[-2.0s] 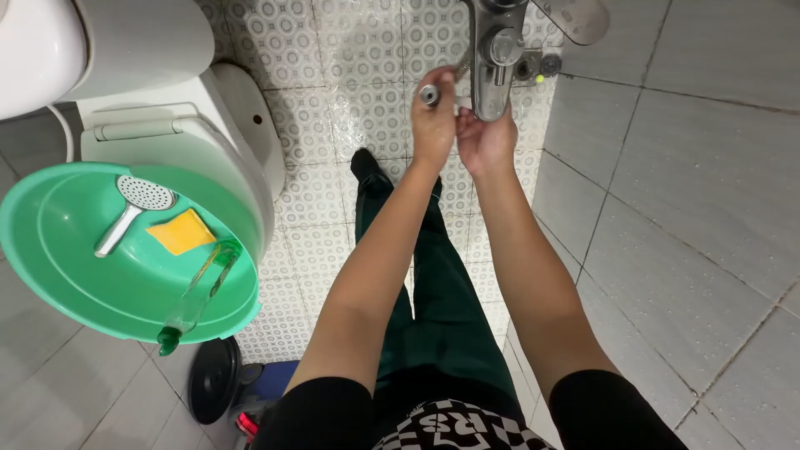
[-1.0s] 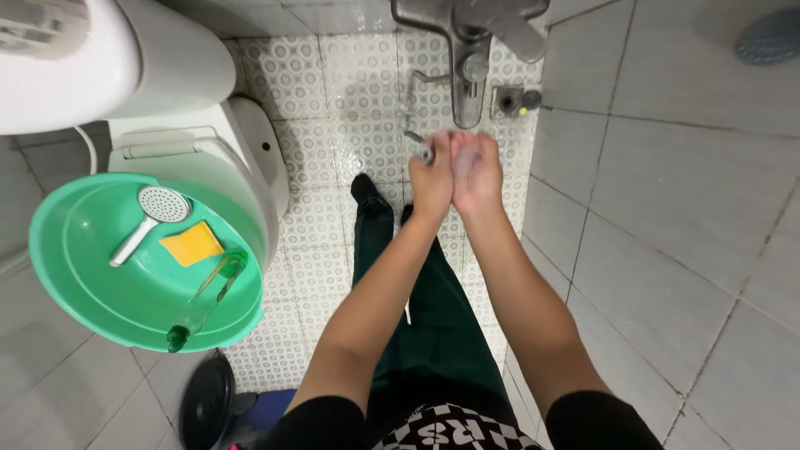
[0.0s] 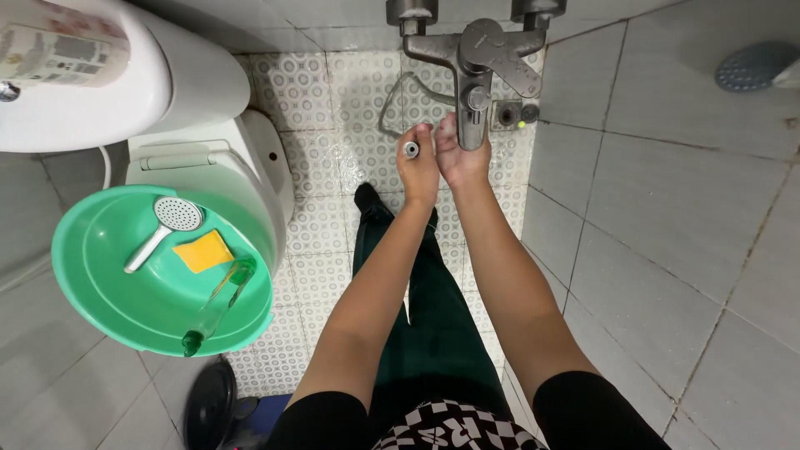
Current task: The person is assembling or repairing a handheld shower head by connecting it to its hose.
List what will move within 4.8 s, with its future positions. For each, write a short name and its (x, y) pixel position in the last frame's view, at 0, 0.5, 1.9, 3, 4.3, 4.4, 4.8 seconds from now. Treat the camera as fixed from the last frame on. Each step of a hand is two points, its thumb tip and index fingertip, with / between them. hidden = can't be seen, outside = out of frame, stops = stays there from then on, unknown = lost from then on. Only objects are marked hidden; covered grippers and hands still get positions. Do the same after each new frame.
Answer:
metal shower hose with connector: (410, 150) (411, 154) (392, 148) (405, 149) (317, 252) (291, 288) (268, 417)
left hand: (422, 128)/(429, 130) (429, 124)/(445, 123) (409, 126)/(417, 122) (421, 142)/(424, 147) (332, 240)/(342, 241) (309, 278)/(318, 276) (279, 416)/(280, 401)
right hand: (475, 113)/(463, 114) (485, 121)/(467, 116) (462, 123)/(449, 122) (428, 117)/(428, 134) (379, 232)/(358, 219) (345, 267)/(326, 253) (326, 340)/(310, 321)

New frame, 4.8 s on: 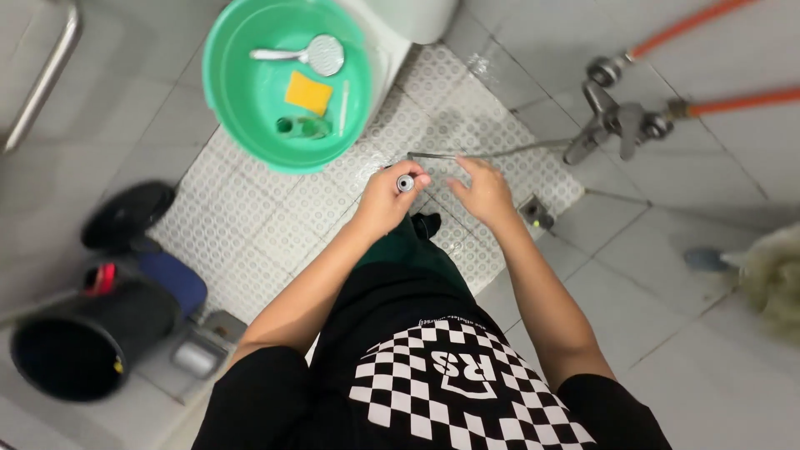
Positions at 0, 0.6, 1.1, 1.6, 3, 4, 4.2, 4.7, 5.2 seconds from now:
metal shower hose with connector: (405, 183) (265, 224) (164, 143) (190, 87) (271, 154) (503, 191) (528, 183) (550, 164) (540, 158)
white bidet sprayer: hidden hidden outside outside outside (622, 199) (621, 205) (633, 205) (630, 202)
left hand: (426, 185)/(423, 180) (283, 209)/(289, 211) (173, 125)/(187, 130) (197, 67)/(212, 79) (292, 147)/(296, 146) (525, 201)/(519, 199) (549, 195)/(539, 197) (572, 176)/(562, 180) (561, 170)/(552, 175)
right hand: (451, 179)/(459, 157) (305, 209)/(289, 173) (114, 10)/outside outside (354, 20)/outside (591, 184)/(595, 183) (590, 188)/(592, 187) (600, 189)/(600, 188) (592, 187)/(595, 184)

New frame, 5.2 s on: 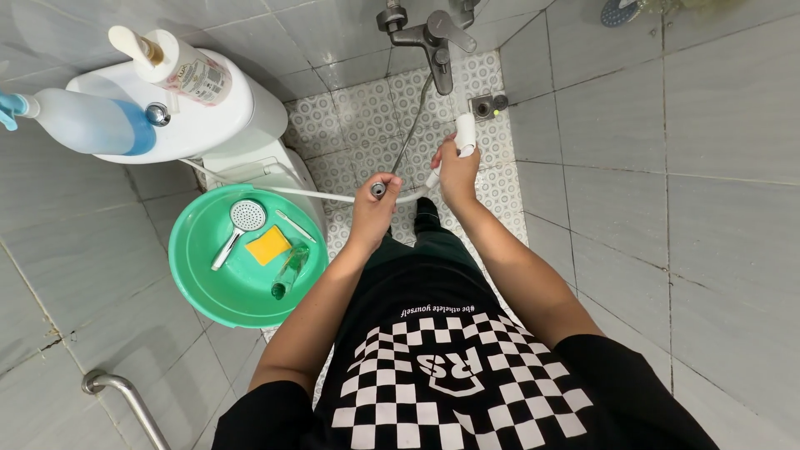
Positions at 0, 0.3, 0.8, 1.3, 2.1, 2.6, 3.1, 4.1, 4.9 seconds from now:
metal shower hose with connector: (378, 190) (377, 195) (370, 199) (368, 199) (378, 200) (384, 192) (380, 202) (373, 207) (372, 204)
white bidet sprayer: (464, 138) (464, 136) (448, 126) (448, 130) (457, 149) (462, 149) (451, 152) (460, 130) (483, 112)
left hand: (398, 179)/(402, 184) (398, 184)/(401, 189) (389, 188)/(393, 193) (387, 189)/(389, 192) (399, 191)/(400, 196) (406, 183)/(407, 189) (401, 194)/(401, 201) (392, 198)/(394, 204) (392, 198)/(393, 202)
right hand: (448, 141)/(448, 137) (446, 139)/(445, 137) (431, 135)/(430, 132) (431, 135)/(431, 134) (438, 152)/(440, 151) (443, 150)/(445, 149) (436, 155)/(436, 153) (442, 134)/(442, 132) (460, 118)/(461, 116)

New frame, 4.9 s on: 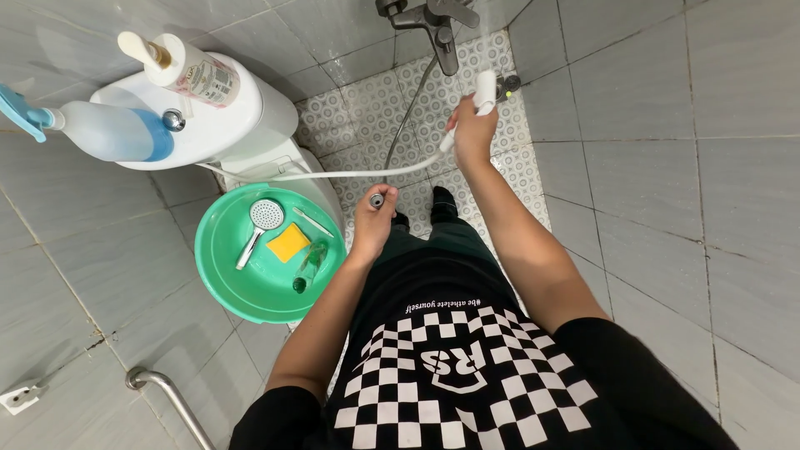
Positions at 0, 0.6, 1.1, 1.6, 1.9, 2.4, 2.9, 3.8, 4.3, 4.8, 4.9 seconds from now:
metal shower hose with connector: (376, 200) (379, 199) (378, 203) (380, 202) (378, 200) (379, 199) (357, 186) (335, 175) (326, 167) (298, 185) (294, 195)
white bidet sprayer: (484, 96) (463, 135) (456, 134) (459, 151) (466, 131) (471, 115) (420, 191) (379, 196) (385, 204) stops
left hand: (395, 192)/(398, 196) (397, 191)/(399, 194) (395, 192)/(398, 195) (397, 192)/(399, 196) (397, 191)/(399, 196) (396, 188)/(399, 192) (369, 172)/(375, 177) (316, 159)/(337, 163) (336, 155)/(333, 157) (295, 166)/(305, 173) (287, 174)/(302, 181)
right hand: (461, 105)/(462, 103) (446, 140)/(444, 138) (442, 138)/(443, 137) (444, 153)/(446, 151) (449, 137)/(451, 136) (453, 122)/(455, 120) (409, 200)/(413, 191) (386, 208)/(384, 202) (391, 214)/(390, 208) (396, 212)/(396, 204) (398, 211)/(397, 205)

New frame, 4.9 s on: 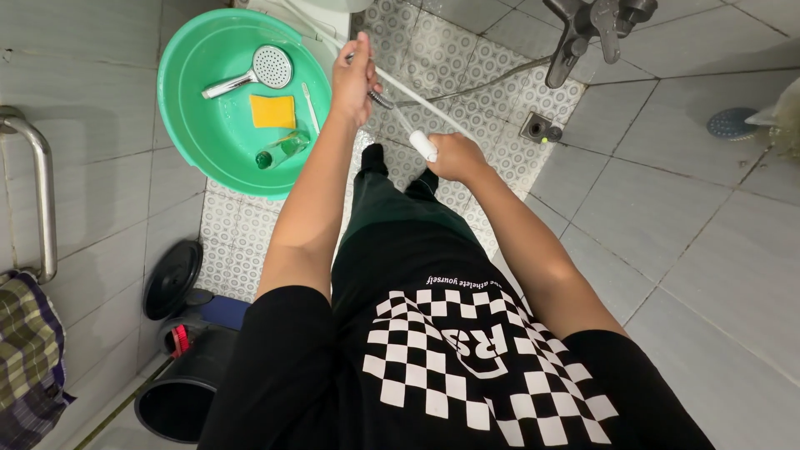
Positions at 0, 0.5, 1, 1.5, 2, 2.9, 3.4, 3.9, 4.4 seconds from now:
metal shower hose with connector: (351, 59) (390, 107) (399, 148) (388, 206) (325, 208) (288, 202) (304, 205) (316, 199) (386, 196)
white bidet sprayer: (424, 145) (448, 159) (487, 171) (335, 108) (87, 30) outside outside hidden hidden
left hand: (364, 33)/(369, 53) (405, 90)/(407, 102) (417, 140)/(415, 141) (401, 193)/(404, 195) (336, 198)/(341, 195) (295, 194)/(303, 190) (311, 198)/(321, 196) (324, 198)/(331, 195) (403, 208)/(392, 183)
right hand: (429, 158)/(431, 152) (444, 170)/(446, 156) (464, 164)/(477, 149) (304, 106)/(303, 91) (58, 33)/(42, 16) outside outside (261, 139)/(261, 142) (374, 219)/(364, 175)

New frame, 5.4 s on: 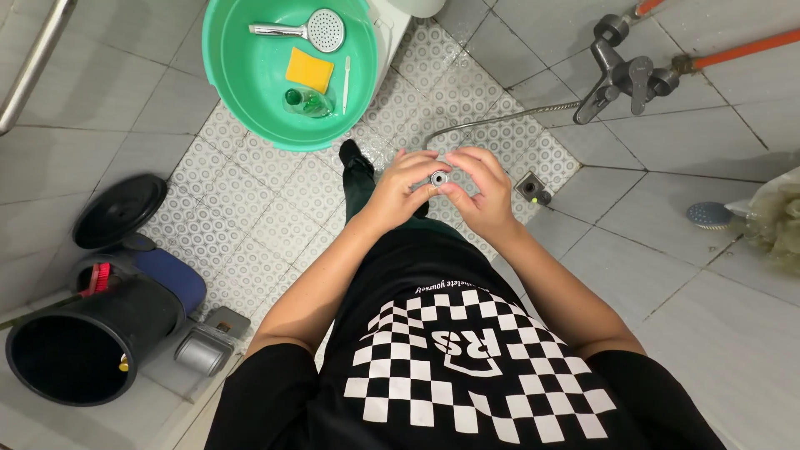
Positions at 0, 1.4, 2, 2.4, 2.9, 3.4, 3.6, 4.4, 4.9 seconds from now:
metal shower hose with connector: (439, 179) (175, 96) (194, 99) (196, 100) (246, 120) (331, 159) (358, 164) (401, 123) (403, 114)
chrome handheld shower head: (305, 31) (305, 31) (311, 75) (321, 83) outside (420, 26) (487, 66) (555, 61) (542, 90)
left hand: (437, 190)/(444, 171) (173, 97)/(188, 91) (193, 98)/(207, 95) (194, 98)/(209, 96) (240, 124)/(256, 113) (333, 169)/(348, 148) (364, 174)/(375, 156) (425, 138)/(425, 104) (418, 130)/(421, 94)
right hand: (441, 185)/(451, 158) (249, 51)/(247, 28) (275, 65)/(290, 67) (287, 81)/(296, 80) (241, 39)/(249, 7) (336, 120)/(361, 44) (376, 142)/(416, 70) (422, 99)/(472, 62) (422, 85)/(458, 80)

